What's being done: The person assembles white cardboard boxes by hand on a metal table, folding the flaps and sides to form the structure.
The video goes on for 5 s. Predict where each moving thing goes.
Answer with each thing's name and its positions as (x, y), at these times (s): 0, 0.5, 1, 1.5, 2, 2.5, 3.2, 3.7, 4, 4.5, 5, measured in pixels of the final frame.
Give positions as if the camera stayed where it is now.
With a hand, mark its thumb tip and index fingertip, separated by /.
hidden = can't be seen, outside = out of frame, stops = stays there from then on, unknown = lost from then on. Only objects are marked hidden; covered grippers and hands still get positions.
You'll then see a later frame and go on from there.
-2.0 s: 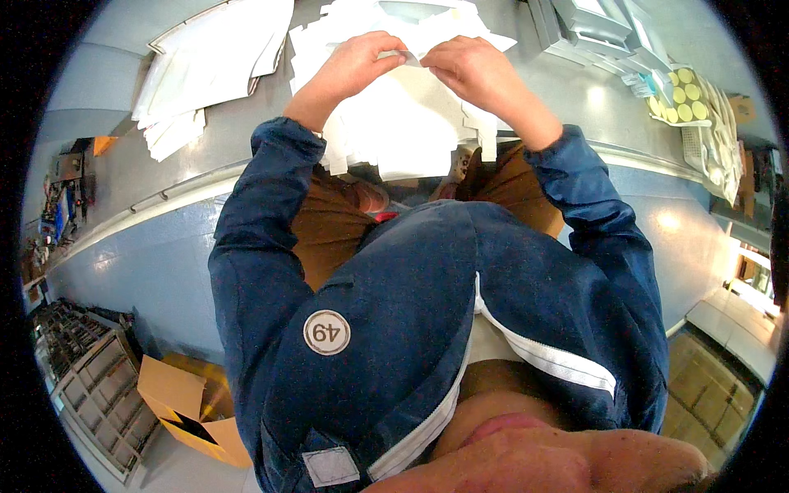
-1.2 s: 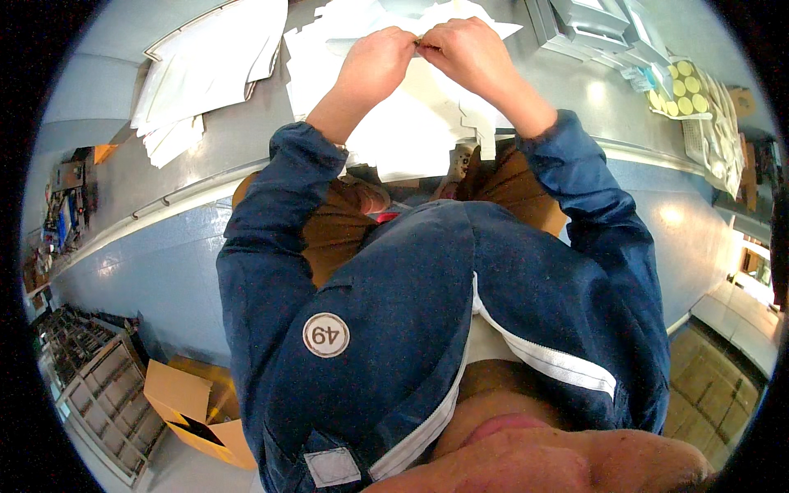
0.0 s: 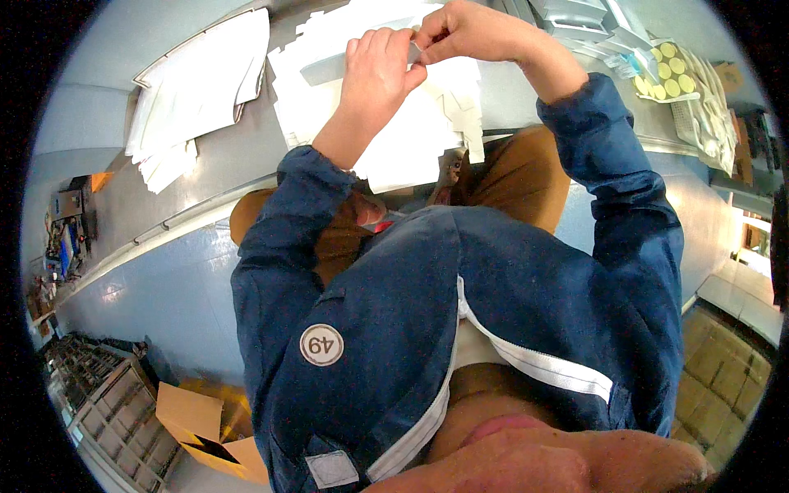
white and silver cardboard box: (390, 49) (394, 40) (402, 2) outside (428, 44) (428, 55) (434, 38) (421, 36) (424, 38) (428, 51) (425, 47)
left hand: (419, 65)/(411, 36) (409, 47)/(403, 32) outside outside (426, 15)/outside (438, 22)/(434, 2) (439, 9)/(433, 2) (417, 14)/(423, 6) (422, 14)/outside (436, 21)/outside (439, 24)/outside
right hand: (426, 58)/(426, 57) (421, 36)/(433, 37) outside outside (438, 18)/outside (453, 11)/(468, 22) (454, 11)/(469, 18) (444, 25)/(450, 15) (442, 34)/(444, 18) (457, 29)/(470, 13) (455, 22)/(470, 6)

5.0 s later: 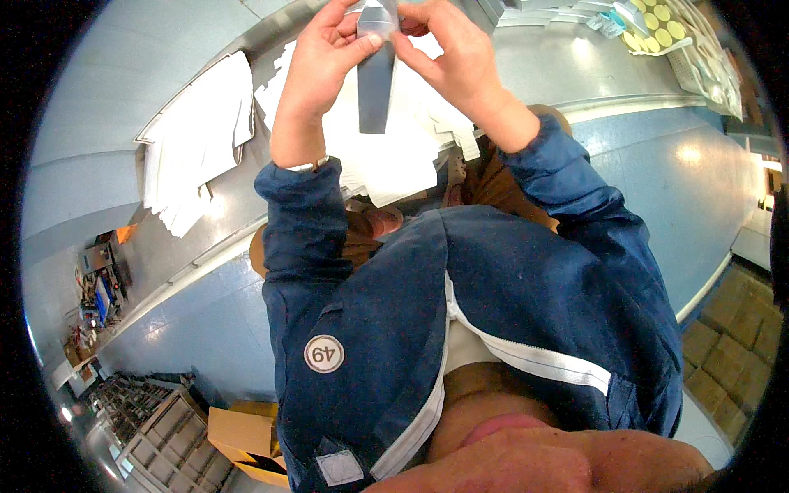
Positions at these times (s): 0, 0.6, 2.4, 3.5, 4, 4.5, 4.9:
white and silver cardboard box: (376, 64) (375, 59) (371, 70) (360, 99) (391, 149) (372, 127) (372, 122)
left hand: (383, 38)/outside (371, 41)/(369, 11) (388, 35)/(379, 15) (293, 116)/(303, 117) (348, 204)/(345, 196) (361, 186)/(355, 164) (358, 177)/(326, 158)
right hand: (396, 32)/(403, 11) (393, 35)/(406, 18) (389, 36)/(403, 25) (424, 91)/(429, 87) (458, 156)/(431, 140) (450, 123)/(423, 110) (448, 126)/(421, 109)

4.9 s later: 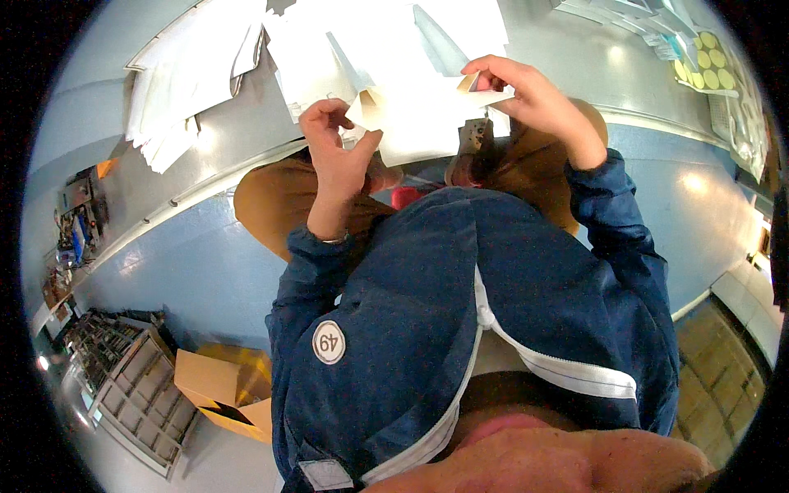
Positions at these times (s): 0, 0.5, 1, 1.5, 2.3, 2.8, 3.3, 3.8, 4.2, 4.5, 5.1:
white and silver cardboard box: (404, 71) (410, 70) (403, 72) (405, 78) (404, 76) (404, 66) (405, 68) (403, 61) (391, 54) (414, 42) (428, 19)
left hand: (374, 130)/(341, 103) (370, 135)/(370, 116) (377, 142)/(384, 113) (380, 135)/(387, 114) (380, 133)/(382, 120) (389, 122)/(385, 115) (389, 111)/(388, 102) (383, 101)/(376, 89) (375, 103)/(365, 82) (370, 55)/(348, 50) outside
right hand: (488, 96)/(464, 71) (489, 94)/(461, 66) (486, 101)/(462, 79) (476, 106)/(459, 93) (470, 97)/(456, 93) (466, 101)/(460, 92) (466, 91)/(462, 83) (448, 76)/(446, 63) (439, 77)/(434, 64) (464, 32)/(457, 24) outside

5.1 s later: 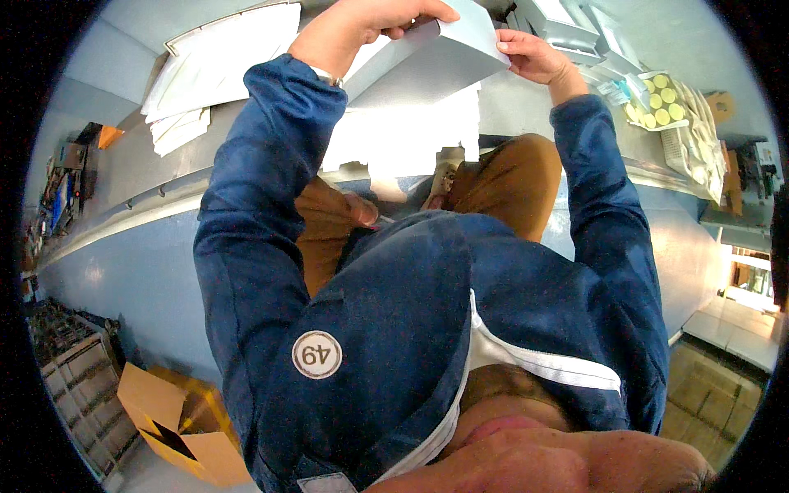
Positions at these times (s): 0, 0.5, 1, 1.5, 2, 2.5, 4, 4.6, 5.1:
white and silver cardboard box: (425, 55) (457, 30) (393, 93) (390, 91) (388, 94) (383, 95) (372, 102) stops
left hand: (452, 14)/(438, 26) (423, 33)/(397, 37) (369, 136)/(365, 131) (375, 126)/(369, 115) (386, 139)/(384, 128) (379, 144)/(377, 134) (348, 141)/(363, 138) (350, 145)/(361, 145) (347, 148)/(360, 145)
right hand: (498, 45)/(479, 43) (487, 52)/(478, 46) (428, 126)/(434, 124) (425, 116)/(431, 105) (409, 135)/(405, 127) (401, 135)/(400, 133) (390, 150)/(382, 143) (388, 152)/(376, 150) (388, 151)/(380, 152)

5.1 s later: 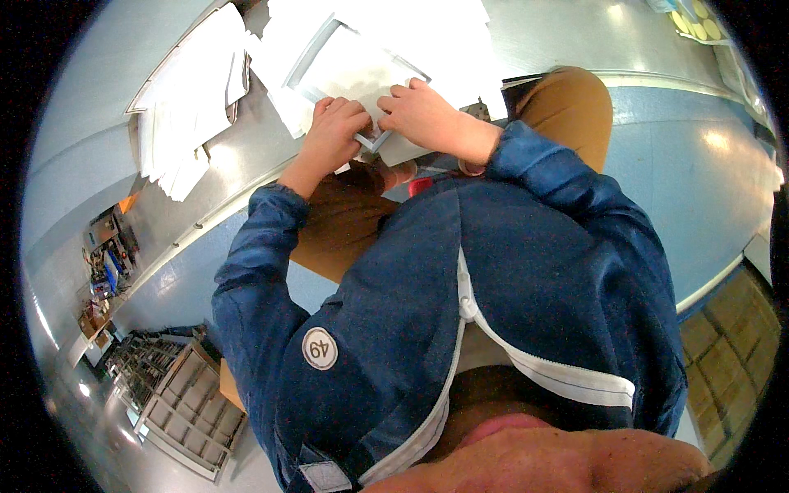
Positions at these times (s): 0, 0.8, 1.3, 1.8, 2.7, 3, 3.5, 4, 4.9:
white and silver cardboard box: (357, 79) (370, 63) (378, 66) (384, 65) (387, 65) (379, 60) hidden hidden hidden
left hand: (352, 133)/(365, 126) (366, 128)/(367, 117) (395, 128)/(394, 119) (398, 127)/(406, 110) (399, 126)/(405, 113) (400, 123)/(395, 110) outside unknown
right hand: (399, 124)/(390, 126) (415, 116)/(402, 111) (434, 115)/(400, 103) (441, 112)/(407, 100) (441, 114)/(418, 106) (417, 120)/(409, 111) unknown

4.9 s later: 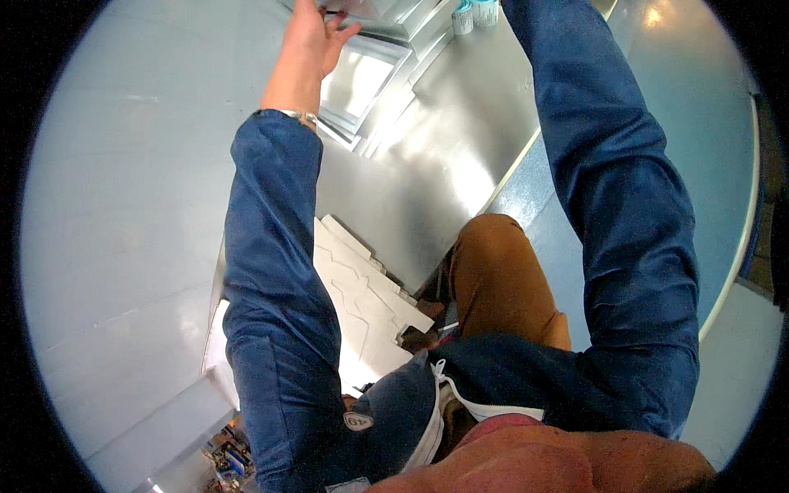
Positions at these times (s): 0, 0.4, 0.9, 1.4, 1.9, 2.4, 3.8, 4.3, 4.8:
white and silver cardboard box: (339, 6) hidden hidden hidden hidden hidden (301, 3) outside outside
stack of folded silver boxes: (370, 12) (365, 21) (365, 21) (365, 21) (365, 21) hidden (344, 18) outside outside
folded white and silver box tray: (357, 80) (357, 80) (335, 92) (344, 86) (351, 102) stops
left hand: outside (268, 43)/(268, 48) (299, 108)/(305, 112) (316, 103)/(331, 96) (289, 178)/(291, 175) (316, 340)/(296, 347) (299, 23)/(305, 36) (289, 23)/(295, 38) (317, 167)/(316, 147)
right hand: outside outside (382, 75)/(388, 66) (391, 68)/(401, 73) (416, 33)/(448, 6) (362, 251)/(363, 219) outside outside (421, 63)/(432, 43)

